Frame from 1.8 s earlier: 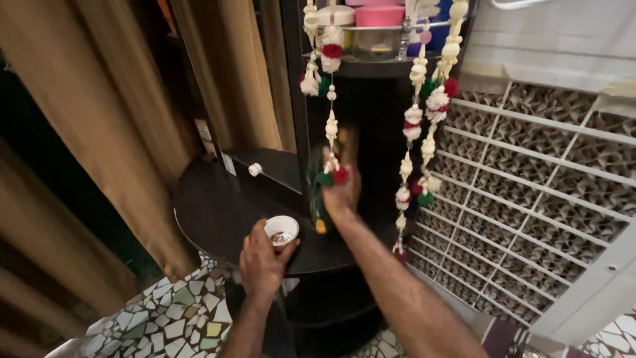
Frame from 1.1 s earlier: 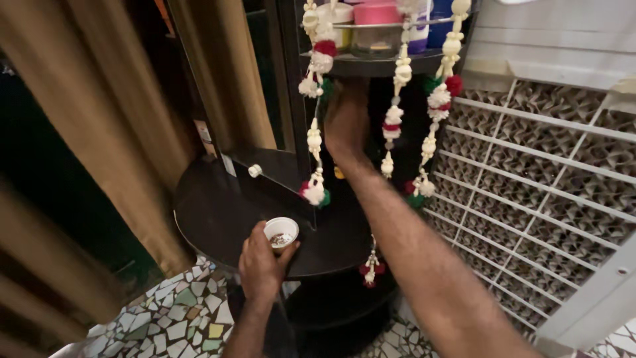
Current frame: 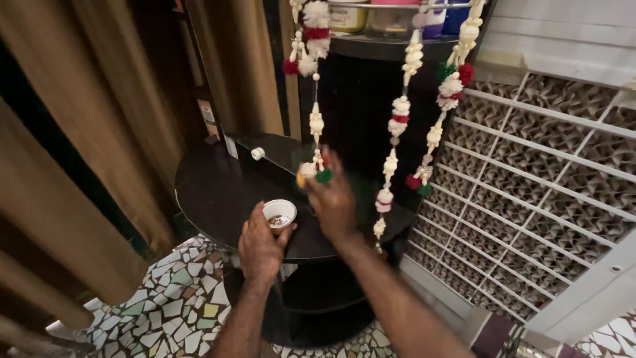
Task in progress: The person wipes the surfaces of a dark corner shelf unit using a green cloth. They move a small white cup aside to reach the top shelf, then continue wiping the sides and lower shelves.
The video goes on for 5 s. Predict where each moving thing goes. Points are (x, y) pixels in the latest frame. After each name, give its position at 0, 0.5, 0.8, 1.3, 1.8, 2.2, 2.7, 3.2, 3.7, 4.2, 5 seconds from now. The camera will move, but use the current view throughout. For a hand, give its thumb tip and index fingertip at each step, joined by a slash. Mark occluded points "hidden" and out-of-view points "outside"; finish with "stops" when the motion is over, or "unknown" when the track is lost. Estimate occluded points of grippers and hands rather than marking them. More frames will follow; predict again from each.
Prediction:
small white cup: (279, 215) (278, 216) (276, 215) (275, 213) (279, 215) (278, 215) (279, 213) (280, 215) (279, 215) (275, 213) (337, 218)
green cloth with yellow print: (310, 174) (345, 188) (318, 232) (340, 209) (386, 216) (486, 140) (476, 108) (470, 108) (352, 201) (354, 221) (323, 315)
left hand: (294, 227)/(259, 203) (293, 226)/(260, 202) (289, 229)/(257, 203) (291, 229)/(255, 203) (291, 228)/(259, 202) (292, 227)/(260, 202) (291, 226)/(259, 202) (292, 226)/(259, 202) (292, 226)/(259, 201) (288, 224)/(257, 199) (345, 235)/(321, 198)
right hand: (307, 190)/(309, 156) (343, 194)/(357, 166) (328, 242)/(317, 216) (351, 220)/(340, 206) (393, 221)/(393, 219) (406, 151)/(394, 123) (391, 132)/(386, 107) (383, 126)/(380, 103) (350, 212)/(341, 199) (330, 246)/(328, 226) (332, 311)/(324, 285)

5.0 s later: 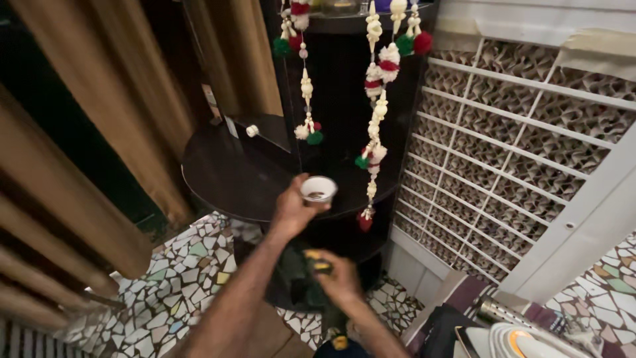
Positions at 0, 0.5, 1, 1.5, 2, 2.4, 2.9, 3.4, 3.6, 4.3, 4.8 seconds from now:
small white cup: (318, 191) (331, 190) (331, 190) (339, 188) (335, 181) (335, 178) (339, 180) (342, 180) (344, 181) (345, 179) (359, 186)
green cloth with yellow print: (308, 278) (339, 266) (282, 221) (316, 206) (273, 195) (218, 195) (216, 187) (191, 185) (203, 190) (184, 170) (177, 163)
left hand: (328, 207)/(306, 175) (302, 206)/(293, 195) (297, 232)/(286, 205) (324, 194)/(317, 176) (289, 204)/(283, 182) (252, 197)/(243, 186) (256, 185)/(253, 177) (232, 179)/(225, 168) (241, 187)/(236, 174) (214, 167)/(208, 156) (211, 154)/(207, 150)
right hand: (316, 276)/(308, 253) (343, 239)/(344, 225) (319, 232)/(298, 209) (327, 202)/(345, 161) (328, 193)/(344, 160) (328, 190)/(343, 160) (327, 192)/(346, 159) (331, 193)/(353, 161) (332, 193)/(352, 160) (336, 197)/(354, 163) (350, 205)/(368, 168)

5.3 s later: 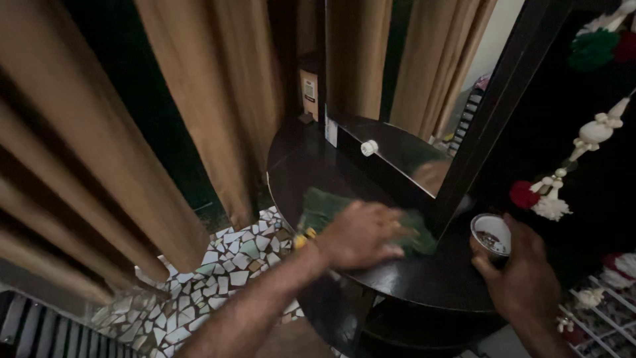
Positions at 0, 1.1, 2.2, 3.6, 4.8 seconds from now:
small white cup: (491, 237) (471, 226) (470, 227) (471, 225) (476, 224)
green cloth with yellow print: (348, 217) (308, 233) (344, 224) (298, 173) (376, 248)
left hand: (398, 254)/(408, 231) (326, 237)/(309, 216) (399, 259)/(411, 234) (338, 176)/(328, 161) (380, 247)/(375, 236)
right hand: (473, 261)/(511, 218) (457, 243)/(493, 208) (456, 248)/(490, 212) (456, 243)/(491, 202) (459, 235)/(499, 205)

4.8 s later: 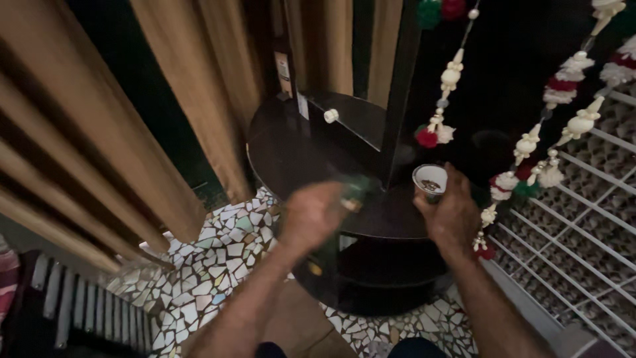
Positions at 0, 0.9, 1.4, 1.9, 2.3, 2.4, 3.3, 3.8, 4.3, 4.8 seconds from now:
small white cup: (430, 181) (441, 180) (441, 177) (444, 179) (445, 180) (445, 178) (452, 176) (448, 174) (439, 176) (424, 178)
green cloth with yellow print: (343, 204) (353, 135) (344, 95) (364, 96) (350, 116) (339, 86) (363, 133) (354, 121) (328, 208) (360, 219)
left hand: (346, 203)/(342, 194) (393, 144)/(418, 126) (401, 102)/(417, 68) (431, 97)/(452, 65) (409, 116)/(424, 96) (400, 111)/(414, 91) (422, 142)/(441, 116) (404, 80)/(419, 65) (363, 218)/(377, 204) (355, 229)/(356, 224)
right hand: (417, 192)/(448, 163) (425, 192)/(455, 165) (425, 190)/(453, 164) (424, 190)/(457, 163) (424, 192)/(454, 166) (425, 191)/(451, 167) (429, 187)/(464, 157) (426, 186)/(459, 160) (421, 186)/(455, 160) (410, 187)/(445, 160)

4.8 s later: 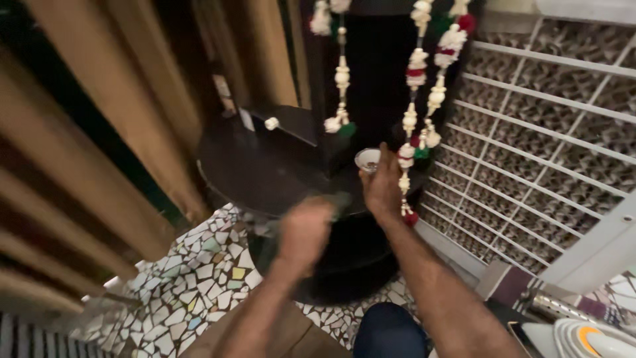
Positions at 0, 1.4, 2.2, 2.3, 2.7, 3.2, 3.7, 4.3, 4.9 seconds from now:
small white cup: (369, 161) (297, 187) (282, 180) (282, 180) (282, 180) (282, 180) (282, 180) (286, 178) (293, 177)
green cloth with yellow print: (323, 207) (256, 239) (346, 252) (350, 251) (337, 241) (355, 221) (349, 208) (326, 191) (327, 251)
left hand: (320, 217)/(320, 213) (231, 202)/(231, 197) (325, 227)/(329, 186) (341, 224)/(328, 184) (306, 210)/(317, 193) (329, 221)/(340, 180) (323, 212)/(293, 174) (305, 191)/(263, 158) (308, 190)/(276, 163)
right hand: (361, 172)/(384, 144) (301, 205)/(306, 164) (334, 202)/(333, 192) (349, 191)/(339, 180) (352, 191)/(335, 184) (369, 180)/(351, 163) (329, 177)/(339, 157) (298, 177)/(297, 157) (352, 214)/(350, 211)

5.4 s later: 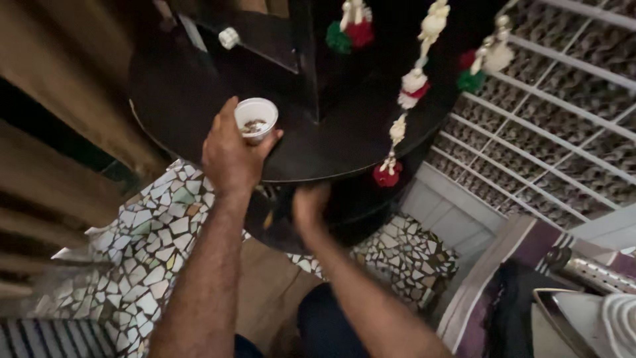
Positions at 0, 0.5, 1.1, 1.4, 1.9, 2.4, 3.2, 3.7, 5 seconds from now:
green cloth with yellow print: (280, 211) (304, 214) (332, 218) (369, 203) (393, 213) (403, 207) (408, 201) (410, 160) (433, 151)
right hand: (302, 171)/(315, 159) (330, 146)/(340, 137) (321, 221)/(315, 210) (336, 197)/(333, 190) (340, 197)/(337, 191) (357, 179)/(361, 177) (433, 168)/(454, 158) (414, 154)/(434, 138) (382, 161)/(372, 149)

